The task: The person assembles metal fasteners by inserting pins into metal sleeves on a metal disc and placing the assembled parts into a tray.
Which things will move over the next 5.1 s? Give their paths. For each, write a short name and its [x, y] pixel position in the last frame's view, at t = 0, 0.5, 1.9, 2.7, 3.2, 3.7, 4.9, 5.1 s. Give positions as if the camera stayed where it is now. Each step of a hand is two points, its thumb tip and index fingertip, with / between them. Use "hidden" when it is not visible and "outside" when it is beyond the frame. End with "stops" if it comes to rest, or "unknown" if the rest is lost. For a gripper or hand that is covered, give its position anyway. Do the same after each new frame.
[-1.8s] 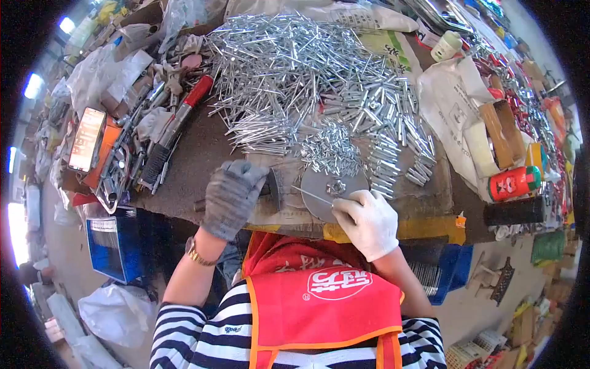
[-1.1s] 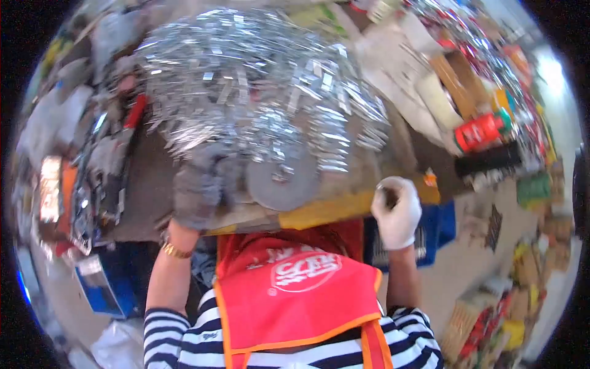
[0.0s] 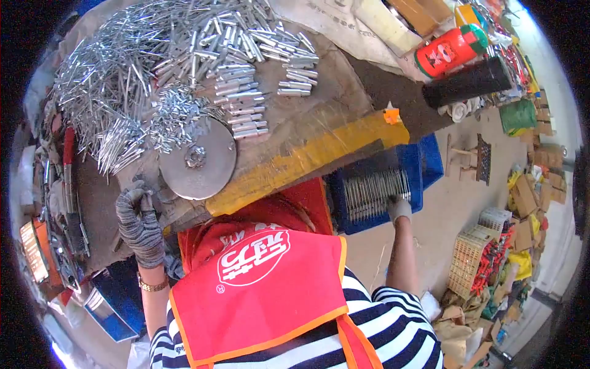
metal sleeve: hidden hidden [298, 87] [210, 177] stops
thin metal pin: hidden [151, 193] [149, 196] [189, 180] [189, 179] [193, 179] [190, 176] [187, 177]
left hand: [143, 197]/[139, 191] [147, 199]/[140, 195] [150, 203]/[138, 197] [179, 194]/[179, 182] [177, 193]/[180, 179] [182, 195]/[186, 174] [182, 180]/[187, 166] [188, 182]/[194, 162]
right hand: [389, 198]/[392, 196] [323, 103]/[320, 93] [301, 93]/[299, 83] [218, 184]/[206, 172] [215, 182]/[205, 170] stops

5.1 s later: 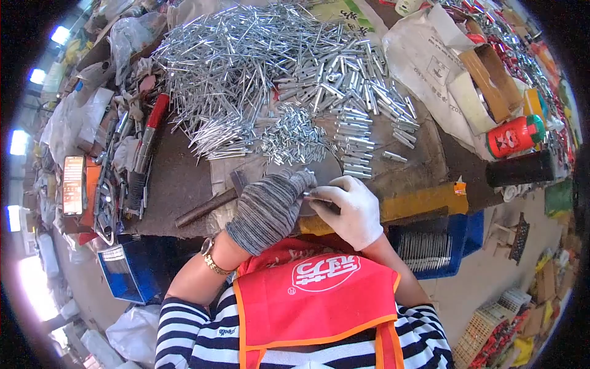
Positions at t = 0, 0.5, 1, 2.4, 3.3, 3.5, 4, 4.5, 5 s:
hammer with dark handle: [215, 203] [215, 203] [215, 203] [232, 195] [216, 206] stops
metal sleeve: [314, 196] [314, 197] [314, 197] [308, 196] [462, 221] [459, 258] [443, 256] hidden hidden
thin metal pin: [295, 193] [288, 193] [281, 192] [276, 193] [460, 214] [464, 241] [446, 243] hidden hidden
left hand: [298, 197]/[310, 183] [311, 199]/[322, 182] [261, 208]/[251, 170] [219, 213]/[228, 194] [233, 167]/[234, 157] [232, 177]/[231, 170] [233, 177]/[231, 171] [229, 180]/[226, 175] [232, 182]/[226, 177]
right hand: [316, 204]/[318, 193] [316, 204]/[319, 194] [316, 204]/[316, 193] [311, 205]/[305, 198] [454, 224]/[462, 219] [454, 255]/[459, 256] [429, 260]/[432, 259] [460, 231]/[464, 226] [402, 142]/[407, 136]

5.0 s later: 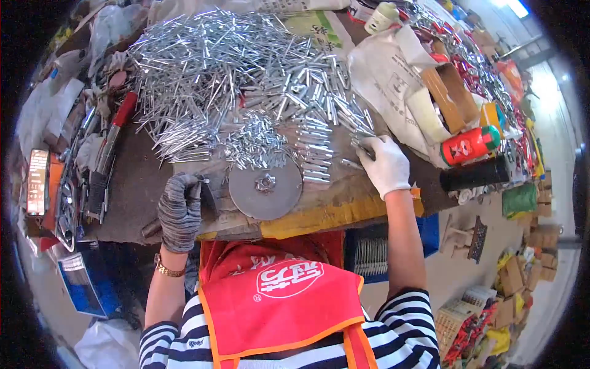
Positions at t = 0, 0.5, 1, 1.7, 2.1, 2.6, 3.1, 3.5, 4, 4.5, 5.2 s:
hammer with dark handle: [203, 198] [203, 198] [203, 198] [203, 198] [203, 198] [203, 198] [203, 198] [203, 198] [203, 198] [199, 211] [200, 200]
metal sleeve: [360, 148] [334, 164] [278, 204] [275, 206] [276, 205] [276, 205] [275, 206] [280, 207] [276, 204] stops
thin metal pin: [204, 180] [229, 189] [257, 200] [256, 203] [259, 202] hidden hidden hidden [253, 201] [247, 200] [245, 199]
left hand: [196, 186]/[191, 180] [214, 197]/[215, 186] [238, 209]/[242, 198] [239, 209]/[244, 198] [247, 205]/[251, 196] [268, 176]/[267, 163] [257, 203]/[266, 192] [269, 206]/[275, 192] [242, 218]/[243, 186] [200, 222]/[200, 197] [188, 218]/[199, 197]
right hand: [360, 151]/[365, 145] [331, 175]/[336, 167] [280, 210]/[279, 200] [279, 212]/[276, 200] [277, 210]/[276, 200] [276, 211]/[277, 201] [277, 211]/[278, 201] [277, 212]/[280, 201] [279, 212]/[278, 201] [276, 211]/[271, 200] [276, 209]/[271, 202]

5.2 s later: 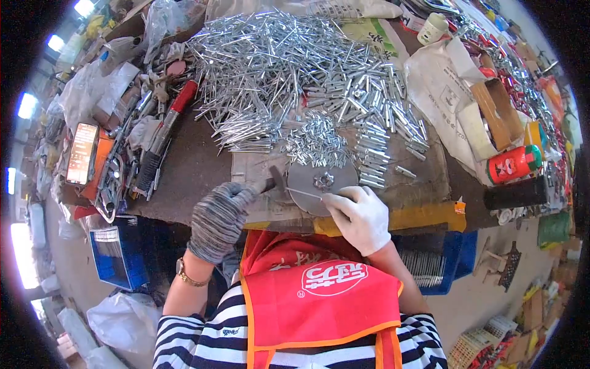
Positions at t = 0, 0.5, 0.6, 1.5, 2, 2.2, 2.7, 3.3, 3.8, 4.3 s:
hammer with dark handle: [258, 189] [230, 196] stops
metal sleeve: [330, 200] [329, 197] [344, 201] [438, 275] hidden hidden hidden hidden hidden hidden
thin metal pin: [303, 193] [300, 191] [313, 186] [443, 263] hidden hidden hidden hidden hidden hidden
metal sleeve: [406, 172] [406, 172] [406, 172] [406, 172] [406, 172] [406, 172] [403, 172] [334, 196] [330, 202] [329, 201]
thin metal pin: hidden hidden hidden hidden [262, 164] [264, 164] [266, 166] [302, 194] [313, 197] [312, 197]
left hand: [244, 205]/[259, 186] [255, 158]/[256, 150] [256, 155]/[256, 147] [244, 165]/[242, 156] [253, 167]/[252, 160] [255, 169]/[255, 162] [256, 171]/[256, 163] [291, 200]/[295, 191] [298, 203]/[303, 195] [300, 202]/[303, 193]
right hand: [332, 207]/[329, 199] [329, 202]/[331, 197] [343, 204]/[346, 197] [425, 278]/[428, 278] [435, 269]/[438, 266] [456, 234]/[460, 229] [403, 177]/[406, 167] [334, 204]/[337, 195] [330, 210]/[331, 197] [330, 208]/[329, 196]

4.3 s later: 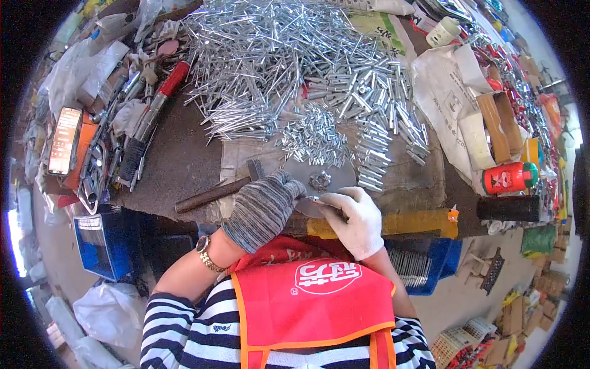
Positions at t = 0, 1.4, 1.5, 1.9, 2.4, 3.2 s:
hammer with dark handle: [219, 192] [219, 192] [219, 192] [219, 192] [219, 192] [275, 208]
thin metal pin: [307, 197] [301, 197] [306, 197] hidden hidden [287, 184]
left hand: [294, 202]/[298, 193] [296, 171]/[298, 161] [302, 184]/[306, 174] [312, 204]/[324, 190] [316, 211]/[331, 187] [267, 220]/[279, 193]

